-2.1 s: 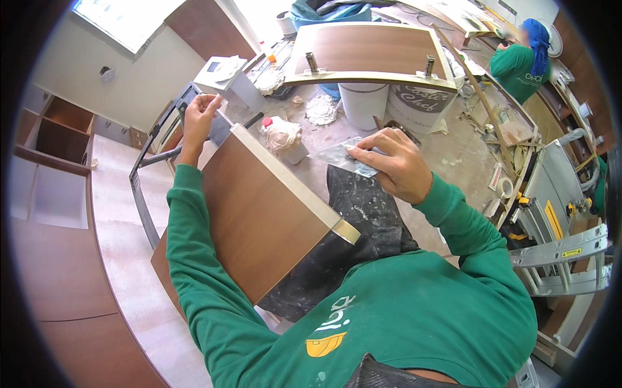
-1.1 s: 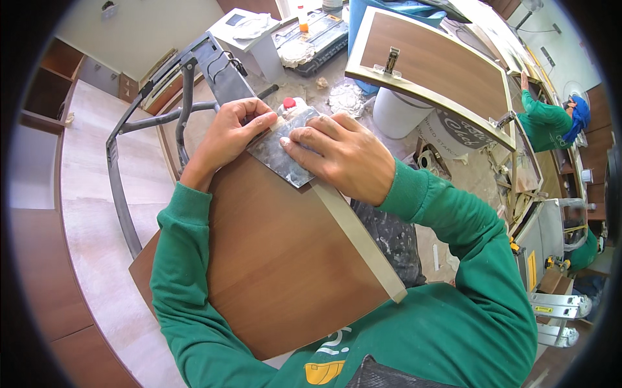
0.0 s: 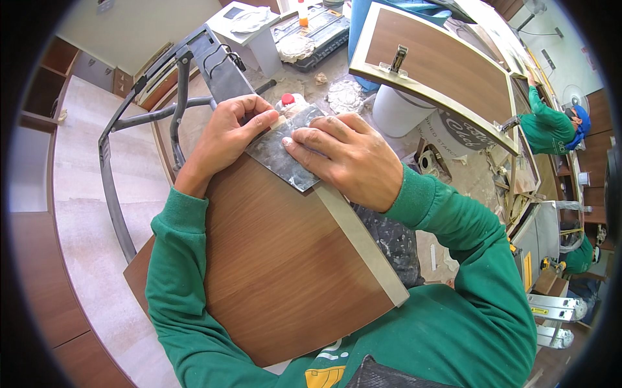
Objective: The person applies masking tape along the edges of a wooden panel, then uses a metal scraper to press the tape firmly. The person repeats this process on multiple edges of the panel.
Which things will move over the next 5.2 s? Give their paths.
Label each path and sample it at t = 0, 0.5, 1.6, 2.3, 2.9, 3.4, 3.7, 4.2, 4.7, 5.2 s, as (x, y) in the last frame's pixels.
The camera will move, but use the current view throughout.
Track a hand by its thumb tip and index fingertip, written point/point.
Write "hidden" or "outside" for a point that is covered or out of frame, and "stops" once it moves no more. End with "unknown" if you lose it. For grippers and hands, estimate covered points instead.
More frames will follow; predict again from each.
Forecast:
left hand: (277, 115)/(272, 121) (277, 116)/(273, 120) (280, 121)/(279, 120) (272, 117)/(269, 88) (279, 121)/(276, 81) (276, 121)/(272, 79) (275, 124)/(275, 83) (273, 124)/(273, 82) (272, 122)/(267, 74) (271, 127)/(269, 75)

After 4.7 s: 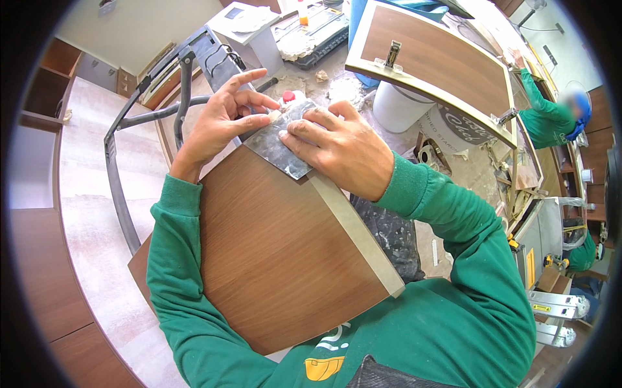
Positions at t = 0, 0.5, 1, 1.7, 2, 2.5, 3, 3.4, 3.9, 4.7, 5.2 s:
metal scraper: (283, 143) (282, 142) (283, 142) (460, 213) (470, 218) (459, 207) (423, 189) (378, 188) (374, 194) stops
left hand: (271, 117)/(265, 72) (269, 122)/(267, 72) (260, 116)/(265, 77) (274, 111)/(279, 91) (267, 107)/(268, 87) (265, 112)/(269, 87) (267, 114)/(264, 84) (268, 123)/(267, 87) (266, 118)/(262, 85) (262, 123)/(261, 79) (261, 120)/(260, 79)
right hand: (312, 155)/(287, 135) (312, 155)/(288, 136) (311, 154)/(287, 136) (464, 226)/(464, 209) (470, 229)/(472, 214) (461, 219)/(462, 204) (429, 202)/(424, 183) (400, 204)/(386, 185) (394, 209)/(382, 190) stops

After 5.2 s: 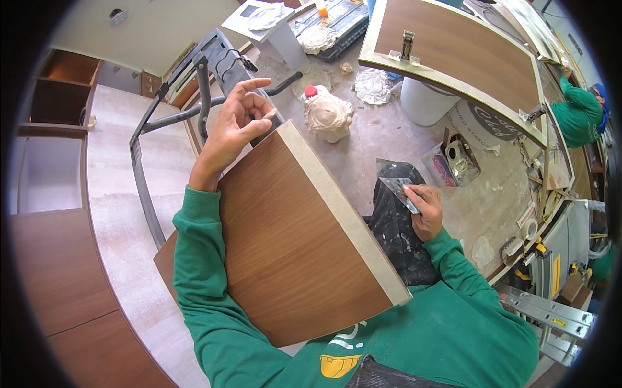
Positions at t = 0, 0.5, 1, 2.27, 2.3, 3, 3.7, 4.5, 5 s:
metal scraper: (398, 192) (398, 192) (399, 191) (533, 249) (529, 252) (372, 247) (375, 258) (384, 268) (384, 270)
left hand: (272, 124)/(270, 81) (271, 126)/(270, 81) (284, 119)/(272, 83) (482, 210)/(471, 189) (487, 211)/(476, 188) (360, 273)/(350, 198) (387, 258)/(373, 200) (400, 262)/(393, 216) (397, 262)/(396, 219)
right hand: (418, 207)/(406, 188) (417, 208)/(406, 187) (417, 206)/(407, 187) (523, 258)/(534, 250) (520, 261)/(530, 254) (461, 288)/(463, 247) (397, 286)/(396, 282) (390, 292)/(393, 288) (391, 295)/(395, 293)

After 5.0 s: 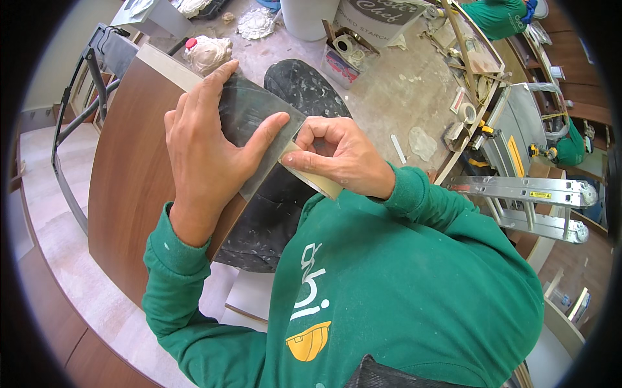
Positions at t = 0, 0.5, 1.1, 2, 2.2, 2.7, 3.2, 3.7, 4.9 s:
masking tape roll: (313, 178) (315, 182) (316, 183) (310, 175) (310, 176) (310, 176) (312, 174) (315, 177) (284, 190)
right hand: (287, 162)/(298, 165) (287, 165)/(300, 162) (287, 160)/(295, 165) (288, 156)/(300, 162) (288, 157)/(299, 162) (289, 158)/(298, 163) (287, 154)/(298, 160) (291, 151)/(302, 158) (274, 219)/(282, 206)

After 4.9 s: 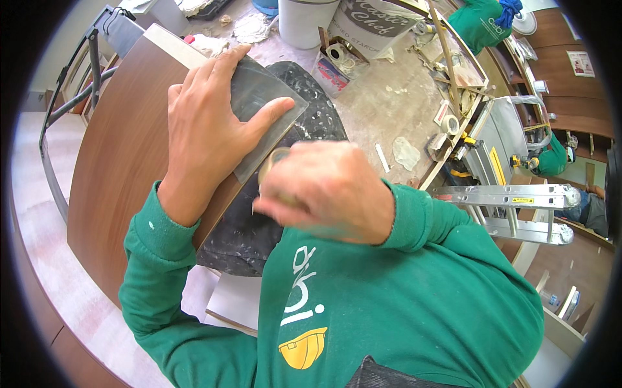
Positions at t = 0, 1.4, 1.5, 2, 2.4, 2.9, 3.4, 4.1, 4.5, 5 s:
metal scraper: (262, 112) (136, 114) (142, 113) (141, 112) (145, 107) (148, 273) (246, 277) (244, 260) stops
masking tape roll: (280, 177) (334, 171) (334, 171) (334, 171) (334, 171) (334, 171) (334, 171) (274, 215) (209, 328) (222, 344)
left hand: (281, 102)/(247, 48) (136, 85)/(117, 73) (140, 84)/(119, 72) (142, 84)/(121, 72) (148, 81)/(123, 66) (166, 257)/(87, 218) (237, 269)/(223, 259) (255, 271)/(265, 244) (214, 324)/(217, 305) (221, 338)/(222, 324)
right hand: (269, 206)/(279, 191) (293, 144)/(275, 96) (289, 145)/(266, 101) (295, 119)/(273, 106) (353, 99)/(352, 106) (345, 102)/(339, 103) (335, 120)/(328, 110) (309, 221)/(301, 217) (156, 227)/(108, 226) (222, 335)/(195, 346)

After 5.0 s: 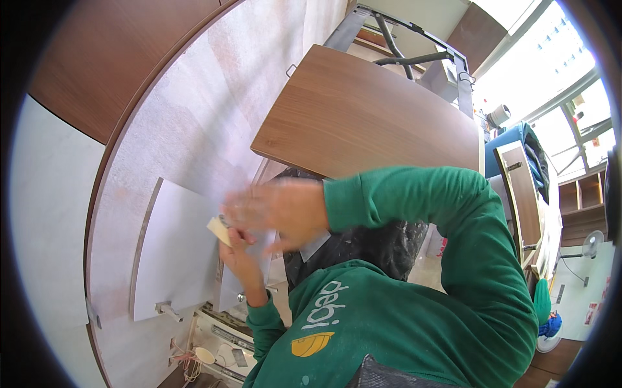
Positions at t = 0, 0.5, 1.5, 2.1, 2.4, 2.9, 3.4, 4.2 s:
masking tape roll: (224, 231) (250, 183) (217, 211) (235, 203) (245, 205) (248, 200) (253, 199) (254, 200)
left hand: (231, 228)/(245, 227) (278, 192)/(270, 184) (218, 191)/(221, 197) (238, 174)/(242, 180) (255, 172)/(252, 186) (253, 171)/(249, 187) (257, 174)/(253, 189) (258, 175)/(253, 191)
right hand: (263, 234)/(233, 200) (262, 181)/(254, 148) (330, 19)/(329, 23) (323, 40)/(324, 44) (322, 42)/(324, 45) (324, 44)/(329, 46) stops

